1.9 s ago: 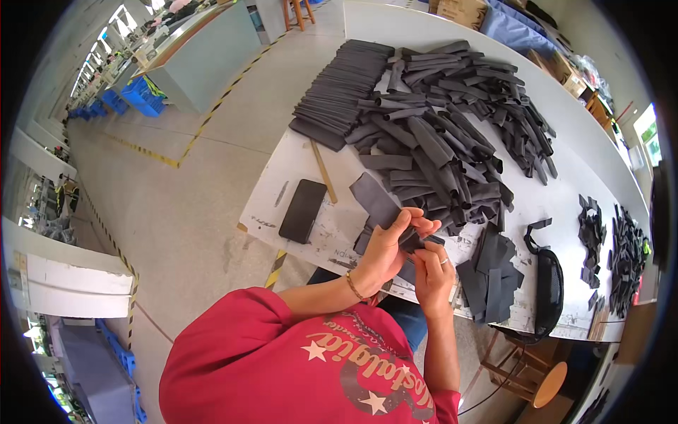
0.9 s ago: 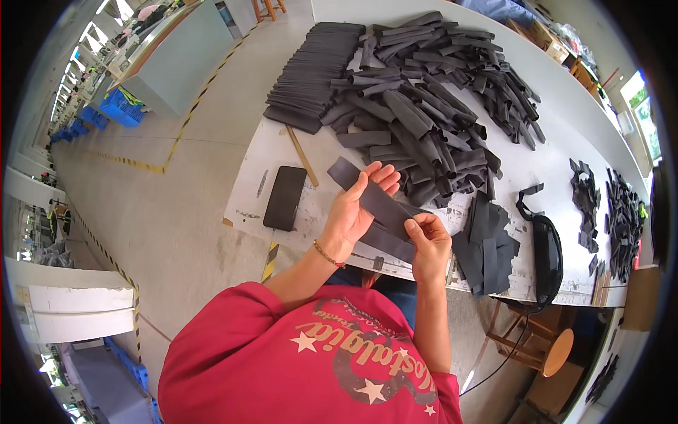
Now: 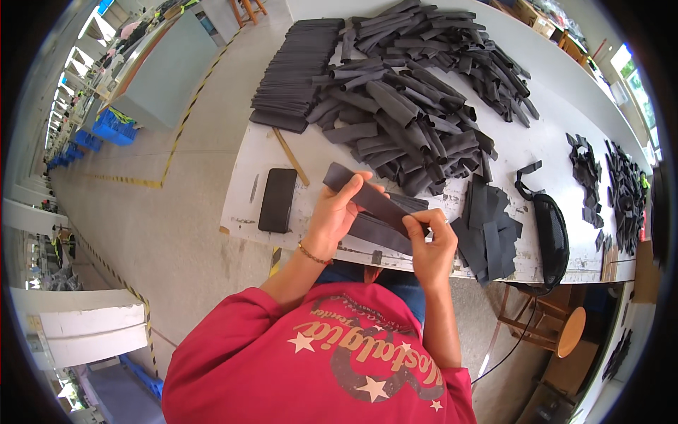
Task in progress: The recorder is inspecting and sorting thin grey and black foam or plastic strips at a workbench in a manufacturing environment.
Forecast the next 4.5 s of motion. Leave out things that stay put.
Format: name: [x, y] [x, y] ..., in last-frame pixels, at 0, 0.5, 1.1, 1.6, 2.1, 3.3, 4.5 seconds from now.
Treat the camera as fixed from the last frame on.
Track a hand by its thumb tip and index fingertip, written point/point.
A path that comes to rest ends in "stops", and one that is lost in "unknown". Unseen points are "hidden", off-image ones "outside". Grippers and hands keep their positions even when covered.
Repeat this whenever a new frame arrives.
grey fabric sleeve strip: [375, 201] [387, 209] [387, 209] [387, 209] [387, 209] [387, 209] hidden
grey fabric sleeve strip: hidden hidden [357, 106] [369, 123] [354, 146] [377, 165] [367, 176]
flat black insert strip: hidden hidden [457, 232] [439, 212] [418, 210] [431, 204] [402, 225]
left hand: [357, 179]/[369, 174] [367, 123]/[367, 128] [363, 115]/[369, 115] [363, 130]/[371, 131] [364, 142]/[371, 144] [384, 163]/[392, 159] [379, 167]/[400, 167]
right hand: [409, 219]/[413, 219] [428, 220]/[433, 213] [459, 250]/[460, 244] [430, 223]/[448, 221] [424, 227]/[427, 204] [434, 213]/[432, 198] [394, 223]/[402, 213]

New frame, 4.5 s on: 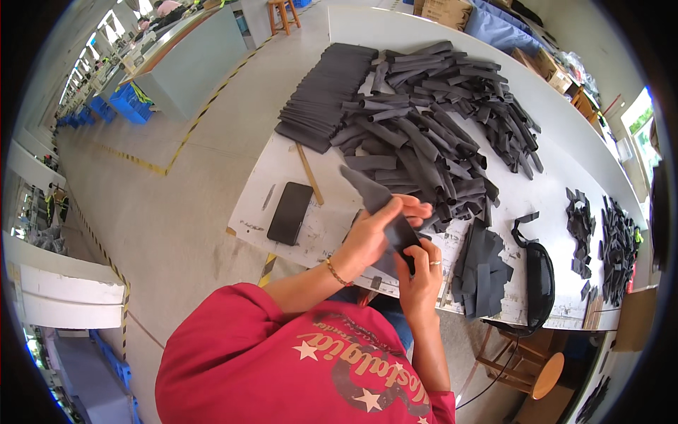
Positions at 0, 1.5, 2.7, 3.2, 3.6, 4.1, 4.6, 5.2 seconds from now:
grey fabric sleeve strip: [381, 206] [372, 200] [394, 230] stops
grey fabric sleeve strip: hidden hidden hidden hidden hidden [375, 143] [382, 174] [394, 191]
flat black insert strip: hidden hidden hidden hidden [483, 276] [497, 266] [414, 243] [424, 235]
left hand: [399, 200]/[416, 202] [394, 213]/[414, 217] [373, 200]/[376, 205] [354, 163]/[356, 175] [382, 122]/[376, 135] [376, 145]/[381, 148] [387, 177]/[394, 174] [396, 194]/[406, 184]
right hand: [402, 252]/[411, 244] [401, 248]/[405, 247] [424, 245]/[424, 248] [419, 246]/[419, 248] [481, 280]/[486, 282] [493, 275]/[497, 262] [412, 253]/[427, 235] [430, 245]/[433, 233]

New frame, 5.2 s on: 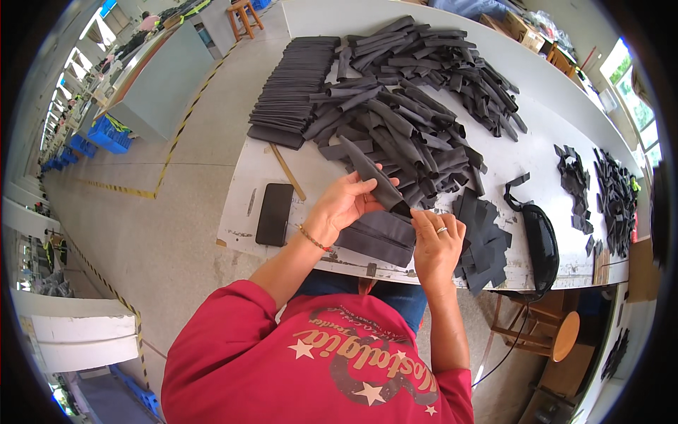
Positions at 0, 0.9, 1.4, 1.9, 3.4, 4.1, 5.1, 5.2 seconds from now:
grey fabric sleeve strip: [372, 175] [352, 179] [350, 182] [347, 184] [346, 193] [346, 194] [353, 200] [367, 204]
flat black insert strip: [409, 214] [391, 228] [392, 230] [392, 230] hidden hidden hidden hidden
left hand: [374, 177]/[384, 165] [385, 186]/[395, 192] [393, 199]/[403, 212] [361, 170]/[374, 172] [362, 191]/[383, 202] [369, 197]/[389, 208] [353, 186]/[383, 181] [342, 179]/[365, 173]
right hand: [418, 224]/[418, 211] [384, 237]/[393, 223] [384, 233]/[388, 224] [390, 245]/[397, 239] [385, 239]/[389, 240] [386, 236]/[390, 234] [401, 226]/[404, 227] [407, 228]/[412, 229]

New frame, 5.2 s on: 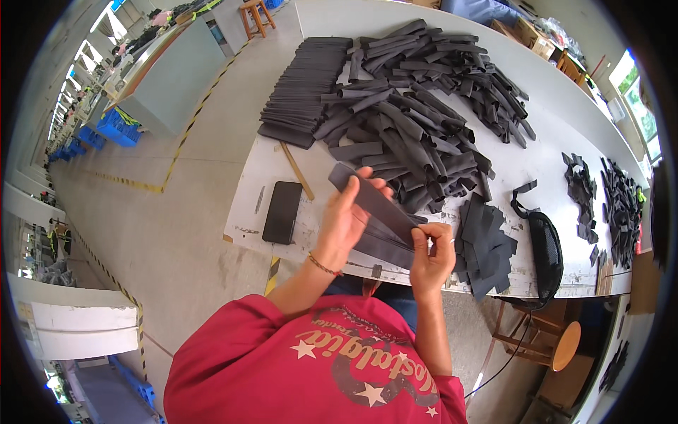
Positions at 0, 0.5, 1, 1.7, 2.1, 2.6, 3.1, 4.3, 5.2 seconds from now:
grey fabric sleeve strip: [376, 205] [384, 220] [391, 223] [391, 223] [391, 223] [391, 223] [391, 223] hidden hidden
grey fabric sleeve strip: hidden hidden hidden [397, 118] [385, 118] [383, 176] [374, 183] [384, 198] [364, 183]
grey fabric sleeve strip: hidden hidden hidden hidden hidden [371, 138] [331, 160] stops
flat black insert strip: hidden hidden hidden [467, 208] [459, 217] [463, 219] [425, 238] [430, 240] hidden
left hand: [352, 179]/[374, 174] [357, 200]/[355, 195] [394, 139]/[391, 150] [390, 108]/[383, 122] [387, 121]/[384, 123] [370, 161]/[380, 162] [368, 174]/[382, 177] [389, 190]/[391, 193] [399, 200]/[418, 206]
right hand: [414, 231]/[419, 231] [419, 228]/[421, 231] [476, 251]/[477, 250] [463, 216]/[467, 218] [465, 230]/[464, 228] [455, 229]/[468, 224] [418, 253]/[433, 229] [426, 244]/[427, 229] [400, 245]/[411, 234]

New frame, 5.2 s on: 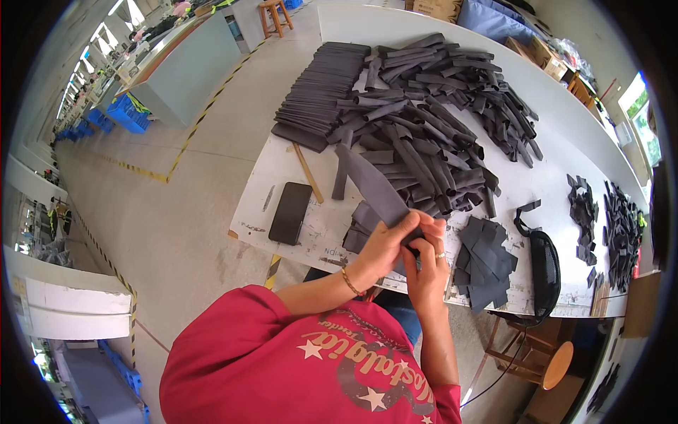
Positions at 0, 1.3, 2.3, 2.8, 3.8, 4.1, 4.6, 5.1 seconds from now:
grey fabric sleeve strip: [376, 191] [382, 201] [393, 200] [417, 219] [397, 222] [393, 213] [392, 230] [382, 253]
left hand: [410, 210]/[427, 217] [401, 202]/[422, 207] [392, 188]/[414, 187] [420, 235]/[430, 247] [409, 222]/[422, 233] [397, 198]/[414, 201] [366, 200]/[373, 200] [360, 231]/[357, 226]
right hand: [406, 254]/[418, 244] [417, 251]/[424, 249] [426, 237]/[431, 226] [444, 238]/[451, 216] [450, 212]/[436, 207] [410, 250]/[406, 250] [428, 255]/[428, 250] [411, 270]/[423, 268]

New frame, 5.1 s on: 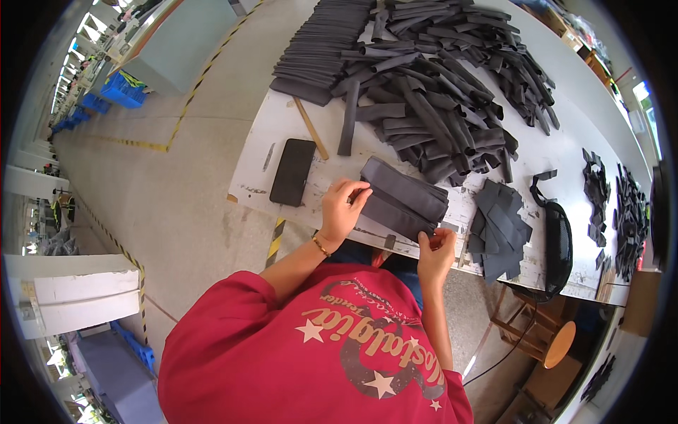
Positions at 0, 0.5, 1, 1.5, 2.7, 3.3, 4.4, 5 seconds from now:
grey fabric sleeve strip: [394, 215] [407, 221] stops
grey fabric sleeve strip: [349, 118] [349, 118] [332, 109] [382, 120] [435, 152] [434, 141] [529, 218] [473, 155]
flat black insert strip: hidden hidden [496, 217] [492, 228] [454, 205] [462, 213] hidden [476, 224]
left hand: [370, 191]/[366, 185] [354, 120]/[335, 115] [323, 110]/[329, 114] [354, 109]/[366, 106] [436, 149]/[438, 148] [452, 171]/[451, 149] [483, 180]/[489, 198] [488, 164]/[496, 166]
right hand: [423, 234]/[436, 233] [483, 230]/[486, 230] [497, 228]/[501, 223] [481, 226]/[486, 221] [454, 217]/[463, 203] [450, 213]/[475, 193] [448, 223]/[469, 221] [467, 239]/[477, 237]

